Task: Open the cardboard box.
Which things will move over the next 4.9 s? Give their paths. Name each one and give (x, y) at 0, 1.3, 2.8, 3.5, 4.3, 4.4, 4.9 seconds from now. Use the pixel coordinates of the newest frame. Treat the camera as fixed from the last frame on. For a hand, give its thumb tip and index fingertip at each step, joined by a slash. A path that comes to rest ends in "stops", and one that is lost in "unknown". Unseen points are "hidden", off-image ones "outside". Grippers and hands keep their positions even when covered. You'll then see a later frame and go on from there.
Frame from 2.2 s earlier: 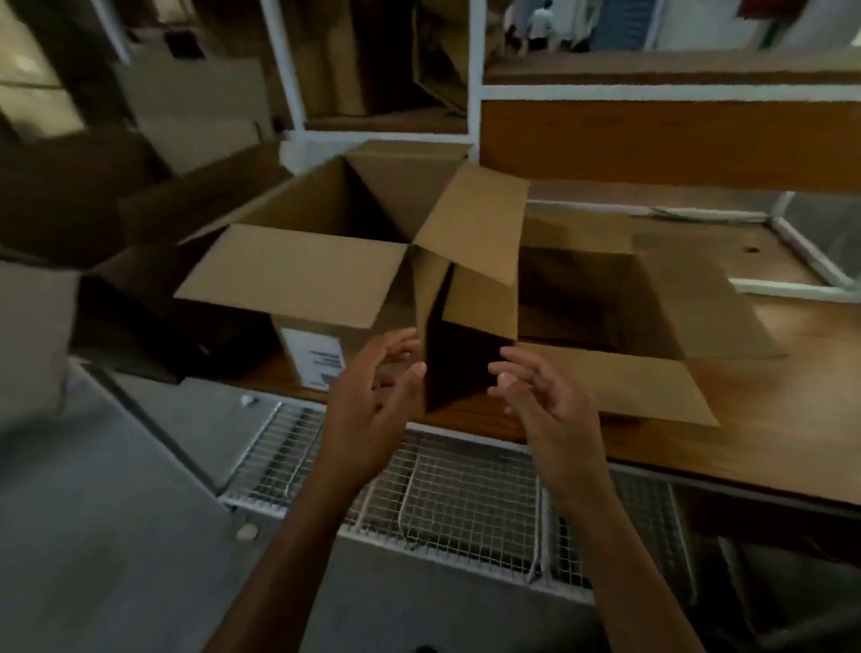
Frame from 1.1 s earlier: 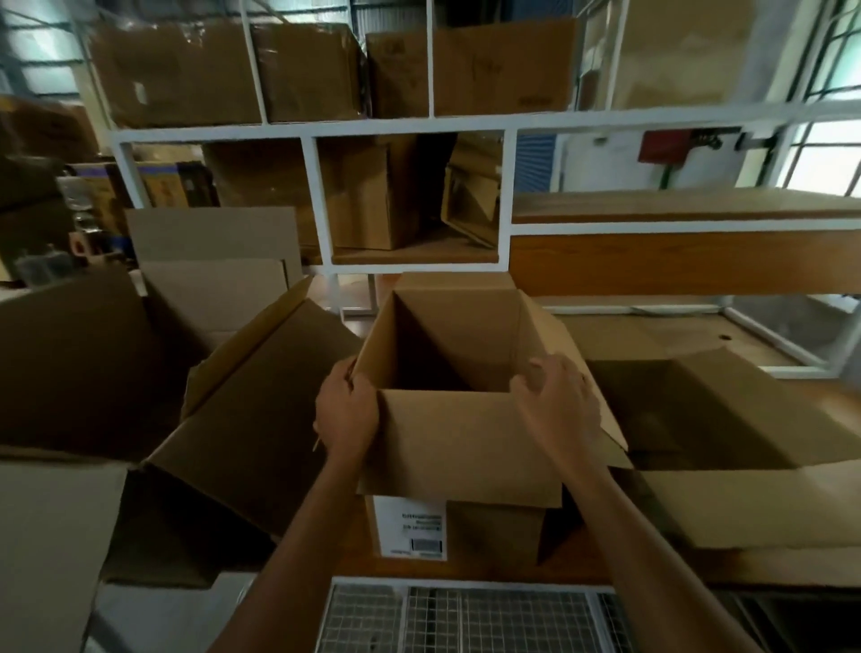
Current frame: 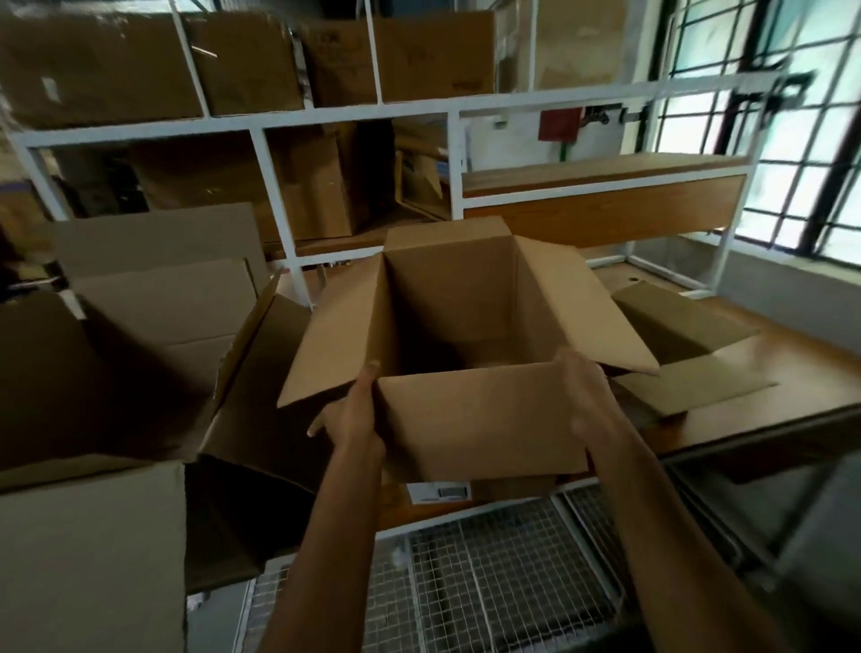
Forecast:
medium cardboard box with white label: (464, 357) outside (63, 369) outside outside outside outside
left hand: (376, 363)/(325, 416) outside outside outside outside/(5, 363) outside (86, 541)/(132, 464)
right hand: (560, 353)/(547, 365) outside (146, 370)/(142, 367) (23, 337)/(54, 353) outside/(31, 367) outside/(17, 372) (189, 575)/(254, 490)

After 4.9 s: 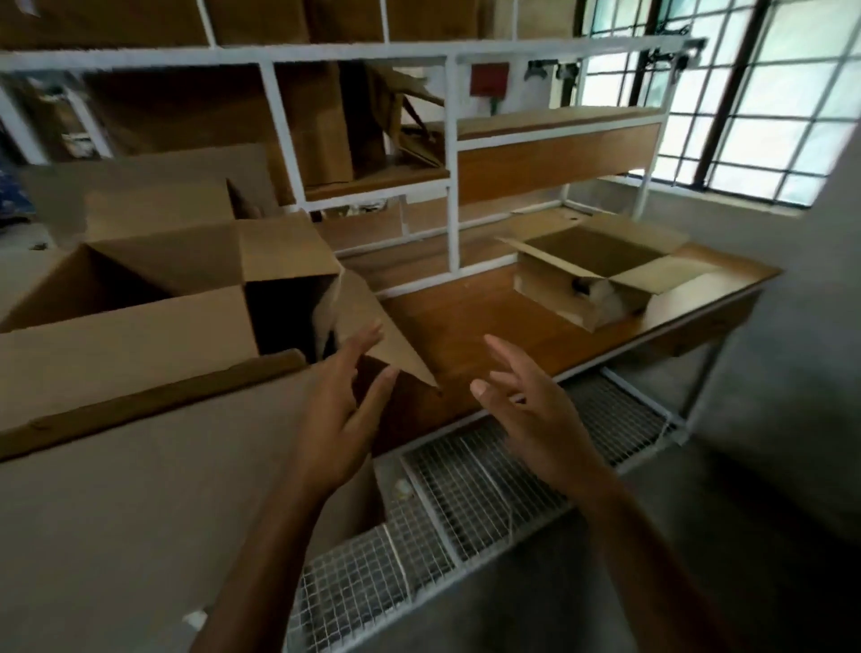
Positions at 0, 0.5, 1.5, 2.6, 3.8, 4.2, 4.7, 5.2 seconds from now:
small plain cardboard box: (599, 269) (599, 269) (599, 269) (595, 272) (407, 110) (289, 111) (146, 125) (116, 227)
left hand: (392, 368)/(382, 322) (567, 393)/(560, 364) (624, 239)/(621, 235) (601, 309)/(570, 318) (380, 170)/(316, 120) (214, 154)/(122, 91) (2, 172)/outside outside
right hand: (473, 378)/(485, 326) (659, 422)/(662, 390) (680, 231)/(672, 230) (668, 281)/(672, 279) (508, 157)/(507, 165) (394, 149)/(404, 157) (262, 161)/(269, 173) (194, 217)/(203, 241)

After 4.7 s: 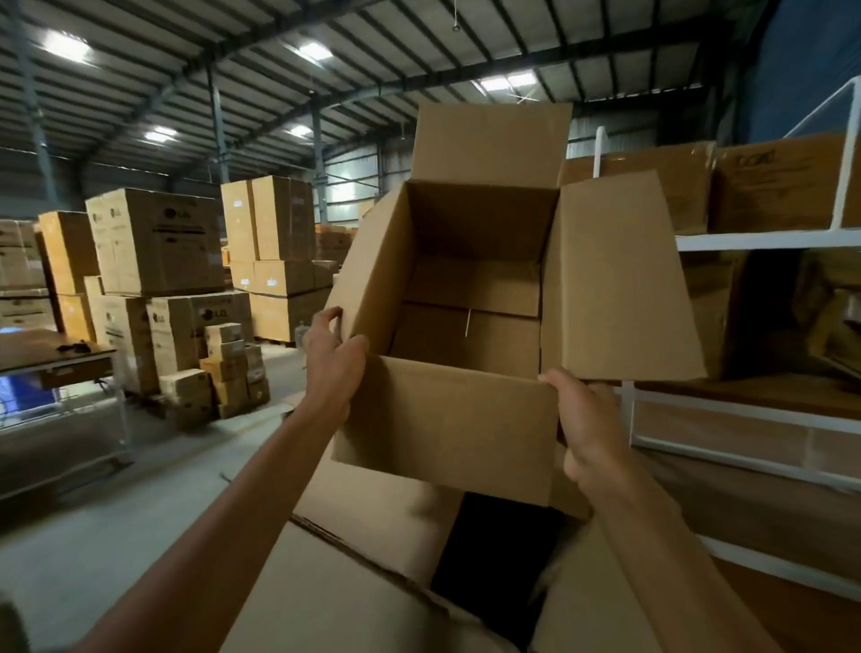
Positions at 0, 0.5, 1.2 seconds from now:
small plain cardboard box: (471, 316) (424, 376) (398, 429)
left hand: (362, 341)/(337, 302) (344, 378)/(332, 352) (355, 437)/(362, 444)
right hand: (539, 372)/(547, 382) (464, 399)/(465, 420) (359, 477)/(400, 439)

